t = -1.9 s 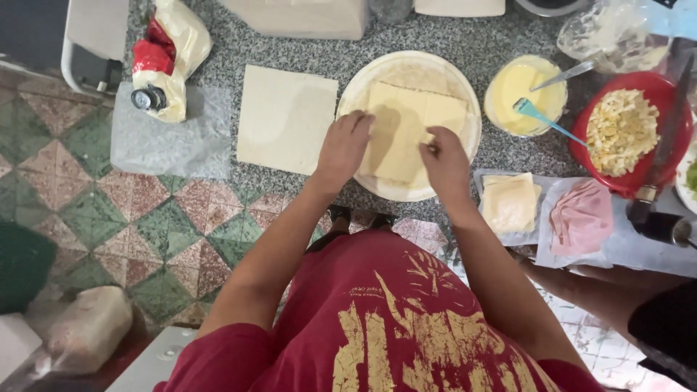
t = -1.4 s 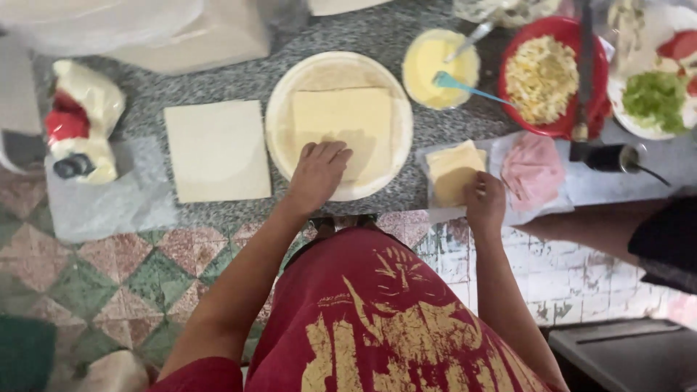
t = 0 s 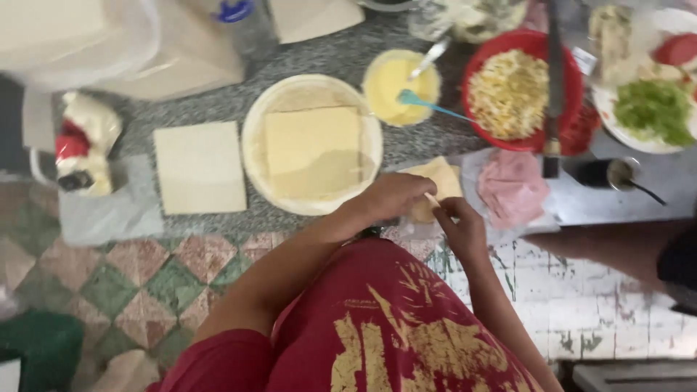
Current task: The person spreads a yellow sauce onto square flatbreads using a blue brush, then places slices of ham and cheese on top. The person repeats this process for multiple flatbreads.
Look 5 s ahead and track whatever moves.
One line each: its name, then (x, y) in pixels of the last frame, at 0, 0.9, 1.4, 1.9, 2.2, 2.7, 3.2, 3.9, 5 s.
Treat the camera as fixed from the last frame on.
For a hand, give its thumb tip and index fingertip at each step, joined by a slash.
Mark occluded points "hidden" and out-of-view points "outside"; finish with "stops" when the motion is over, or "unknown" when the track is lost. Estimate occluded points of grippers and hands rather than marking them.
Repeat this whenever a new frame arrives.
pale yellow cheese slice: (424, 204) (318, 170) (314, 175) stops
pale yellow cheese slice: hidden (425, 189) (425, 189) (425, 189) (425, 189) (436, 199) (434, 202) (425, 214) (332, 163)
left hand: (421, 199)/(434, 192) (304, 160)/(309, 148) (310, 176)/(312, 159) (357, 196)/(365, 186) (397, 197)/(401, 191) (440, 183)/(443, 179) (453, 183)/(454, 181) (432, 218)/(435, 210) (311, 154)/(318, 149)
right hand: (432, 211)/(439, 204) (322, 159)/(323, 148) (414, 185)/(418, 173) (440, 198)/(452, 184) (439, 196)/(450, 186) (448, 207)/(459, 189) (448, 210)/(458, 188) (438, 217)/(442, 206) (338, 158)/(341, 149)

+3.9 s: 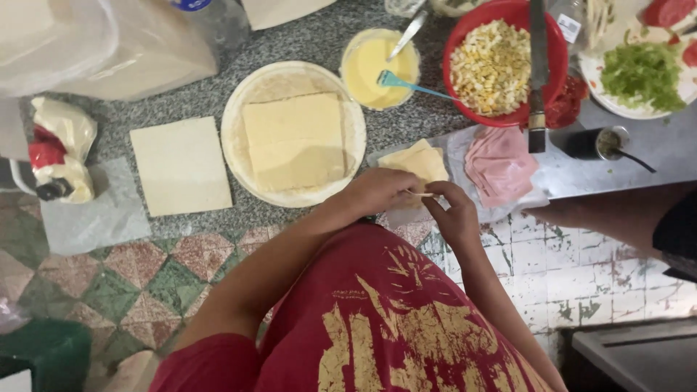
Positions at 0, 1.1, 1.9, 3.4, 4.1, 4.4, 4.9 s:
pale yellow cheese slice: (409, 198) (318, 152) (313, 173) (323, 165) (331, 159) stops
left hand: (416, 202)/(419, 194) (288, 146)/(296, 140) (297, 166)/(297, 157) (322, 175)/(328, 153) (329, 181)/(340, 166) (329, 181)/(327, 175) (327, 183)/(323, 179)
right hand: (423, 200)/(426, 189) (316, 148)/(319, 138) (323, 182)/(328, 177) (335, 205)/(322, 181) (358, 214)/(348, 188) stops

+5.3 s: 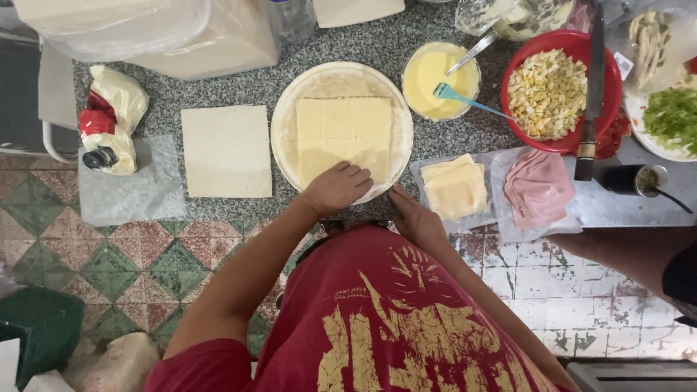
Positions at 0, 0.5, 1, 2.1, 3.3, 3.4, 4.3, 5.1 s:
blue basting brush: (467, 101) (467, 101) (467, 101) (458, 92) (470, 103) (466, 97) (234, 112) (237, 154)
left hand: (368, 191)/(367, 184) (377, 180)/(379, 149) (347, 206)/(347, 181) (304, 203)/(299, 186) (191, 154)/(188, 147) (187, 151)/(186, 145) (194, 188)/(184, 175) (190, 190)/(178, 174)
right hand: (395, 221)/(389, 194) (393, 214)/(388, 194) (472, 123)/(489, 120) (471, 92)/(456, 90) (483, 121)/(471, 108) (480, 115)/(469, 103) (211, 112)/(205, 114) (221, 177)/(207, 166)

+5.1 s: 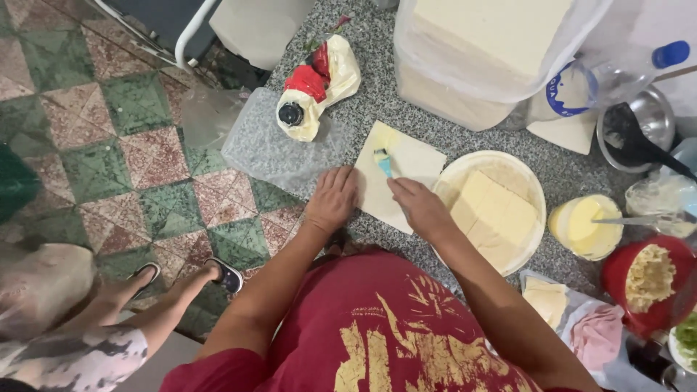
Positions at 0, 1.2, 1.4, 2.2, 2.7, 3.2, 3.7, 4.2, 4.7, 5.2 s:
blue basting brush: (390, 175) (423, 151) (458, 169) (614, 251) (601, 249) (607, 252) (481, 222) (376, 182) (391, 167) (386, 170)
left hand: (356, 192)/(354, 172) (356, 192)/(355, 172) (356, 192)/(355, 172) (354, 191)/(358, 172) (398, 214)/(406, 199) (389, 261)/(396, 253) (345, 244)/(350, 233) (334, 219)/(342, 202) stops
right hand: (395, 199)/(387, 181) (444, 158)/(437, 151) (481, 179)/(473, 172) (635, 272)/(627, 266) (616, 252)/(607, 248) (627, 271)/(620, 264) (508, 228)/(499, 223) (368, 202)/(370, 183) (387, 184)/(386, 167) (377, 188)/(375, 168)

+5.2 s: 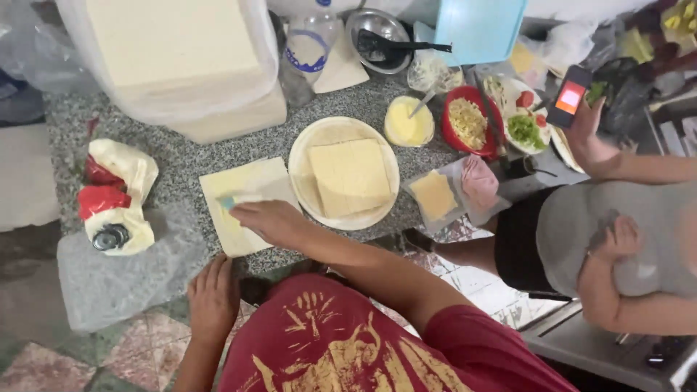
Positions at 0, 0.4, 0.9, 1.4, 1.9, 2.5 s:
blue basting brush: (239, 208) (257, 243) (229, 206) (244, 203) (217, 200) (231, 201)
right hand: (244, 226)/(229, 213) (271, 263)/(255, 251) (242, 222)/(227, 212) (253, 221)/(242, 209) (229, 216)/(215, 204) (242, 219)/(229, 208)

